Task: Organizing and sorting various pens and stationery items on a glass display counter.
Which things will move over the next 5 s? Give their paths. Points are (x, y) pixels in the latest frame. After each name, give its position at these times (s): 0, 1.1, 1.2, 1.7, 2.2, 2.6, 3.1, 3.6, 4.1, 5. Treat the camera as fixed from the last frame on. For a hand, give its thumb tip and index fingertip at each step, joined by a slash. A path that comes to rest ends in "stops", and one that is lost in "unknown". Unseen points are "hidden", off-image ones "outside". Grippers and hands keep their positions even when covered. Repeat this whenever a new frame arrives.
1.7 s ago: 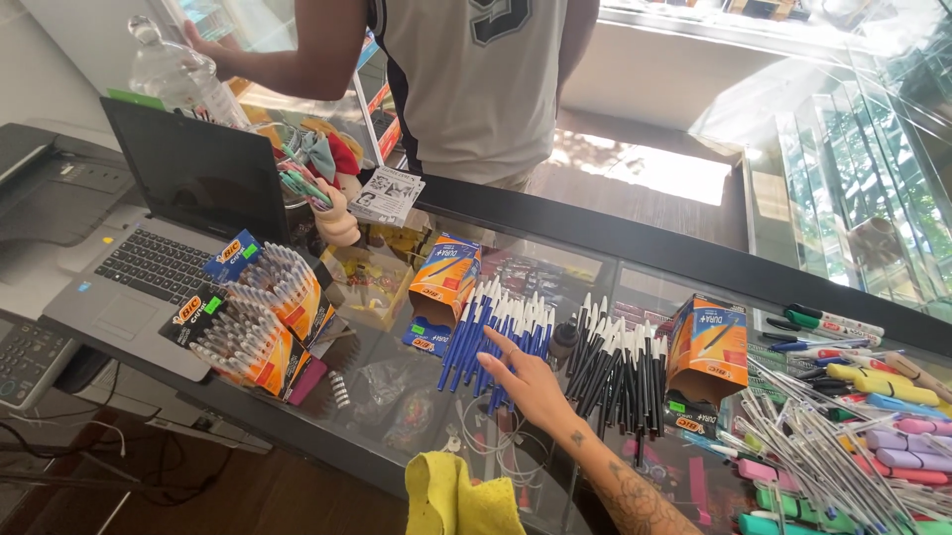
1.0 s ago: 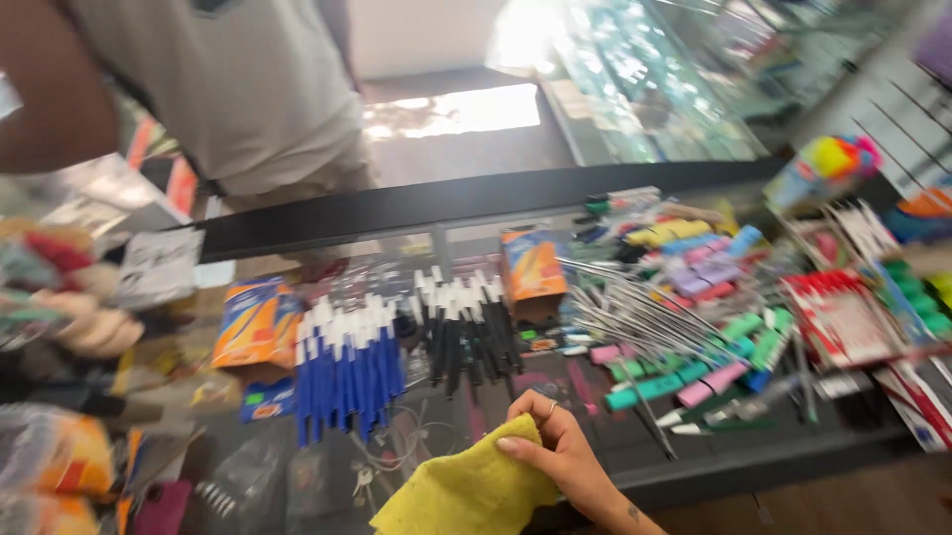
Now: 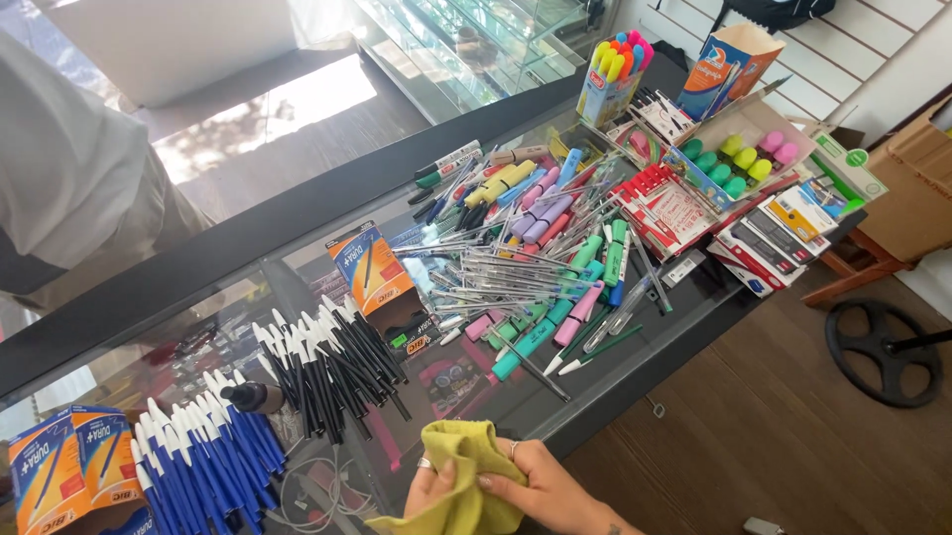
yellow cleaning cloth: (458, 479) outside outside outside outside stops
orange and blue BIC pen box: (74, 473) (74, 473) (74, 473) (74, 473) (74, 473) (52, 498) (75, 525) outside (418, 447) (382, 444)
blue pen with white cap: hidden hidden hidden hidden hidden hidden hidden outside (79, 517) outside
left hand: (459, 464)/(465, 440) outside outside outside outside/(35, 501) outside/(14, 482) outside outside (118, 483)/(96, 499) outside
right hand: (480, 477)/(483, 485) (439, 513)/outside (428, 500)/outside (373, 521)/outside outside outside outside outside/(252, 510) (389, 501)/(403, 429) (381, 502)/(390, 418)

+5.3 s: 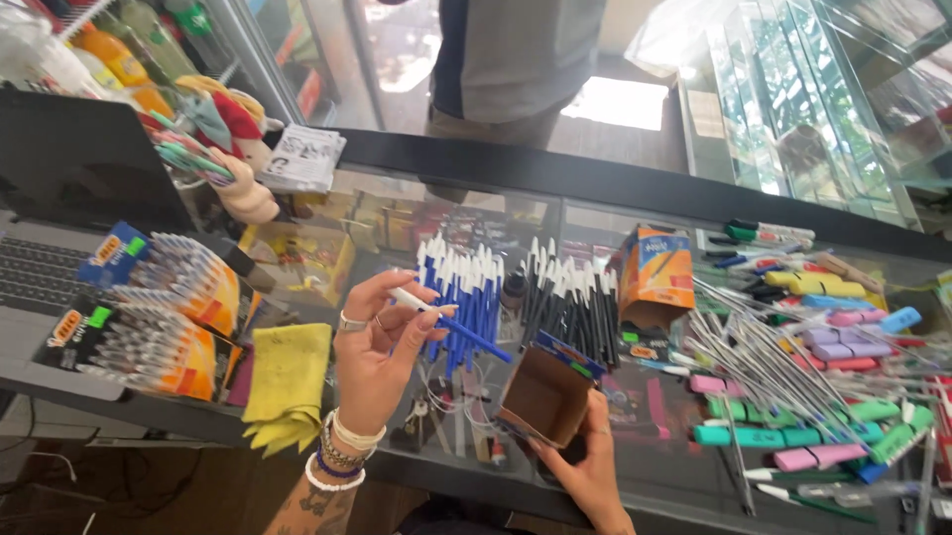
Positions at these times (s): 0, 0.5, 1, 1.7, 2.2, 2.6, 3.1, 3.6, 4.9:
orange and blue BIC pen box: (547, 394) (548, 382) (542, 382) (561, 398) (558, 398) (565, 397) (567, 394) (566, 392) (570, 386)
blue pen with white cap: (451, 324) (589, 479) (612, 493) (594, 462) (588, 460) (593, 459) (599, 460) (598, 457) hidden
blue pen with white cap: (387, 317) (387, 317) (387, 317) (381, 313) (375, 310) (529, 404) (575, 453) (580, 450) hidden
left hand: (432, 319)/(413, 283) (556, 442)/(572, 440) (563, 447)/(583, 451) (434, 315)/(437, 300) (394, 287)/(385, 283) (529, 413)/(547, 404) (578, 467)/(576, 454) (581, 455)/(587, 448) (431, 285)/(412, 295)
right hand: (535, 437)/(565, 388) (539, 442)/(566, 383) (539, 445)/(579, 380) (554, 450)/(583, 390) (553, 450)/(583, 391) (554, 449)/(583, 393) (559, 447)/(585, 392) stops

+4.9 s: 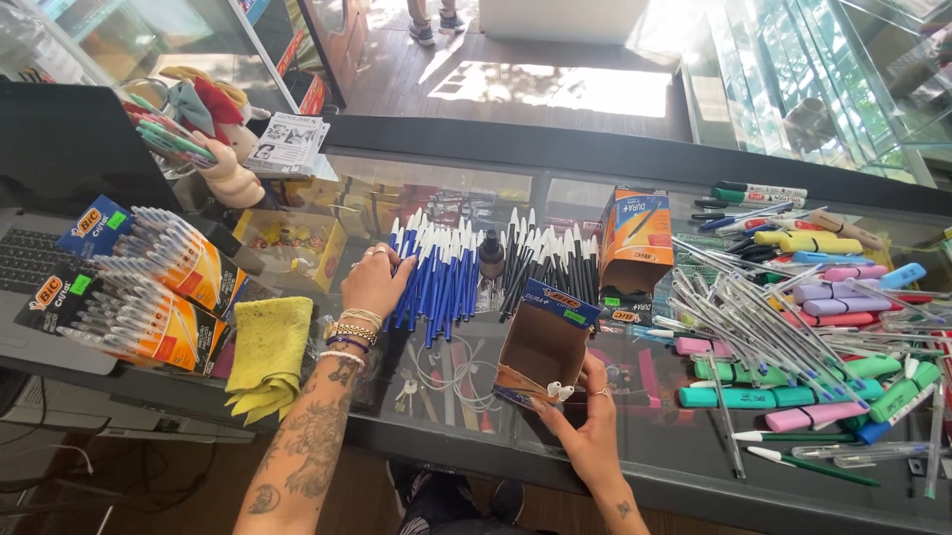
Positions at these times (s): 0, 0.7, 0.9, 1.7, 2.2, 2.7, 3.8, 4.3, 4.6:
blue pen with white cap: (396, 256) (408, 231) (425, 250) (528, 366) (548, 398) (544, 395) (534, 387) (543, 393) (551, 397)
left hand: (412, 257)/(395, 269) (414, 247)/(410, 248) (448, 279)/(436, 248) (528, 374)/(526, 356) (537, 385)/(559, 380) (548, 394)/(553, 375) (536, 388)/(524, 383) (541, 395)/(540, 377) (551, 394)/(558, 378)

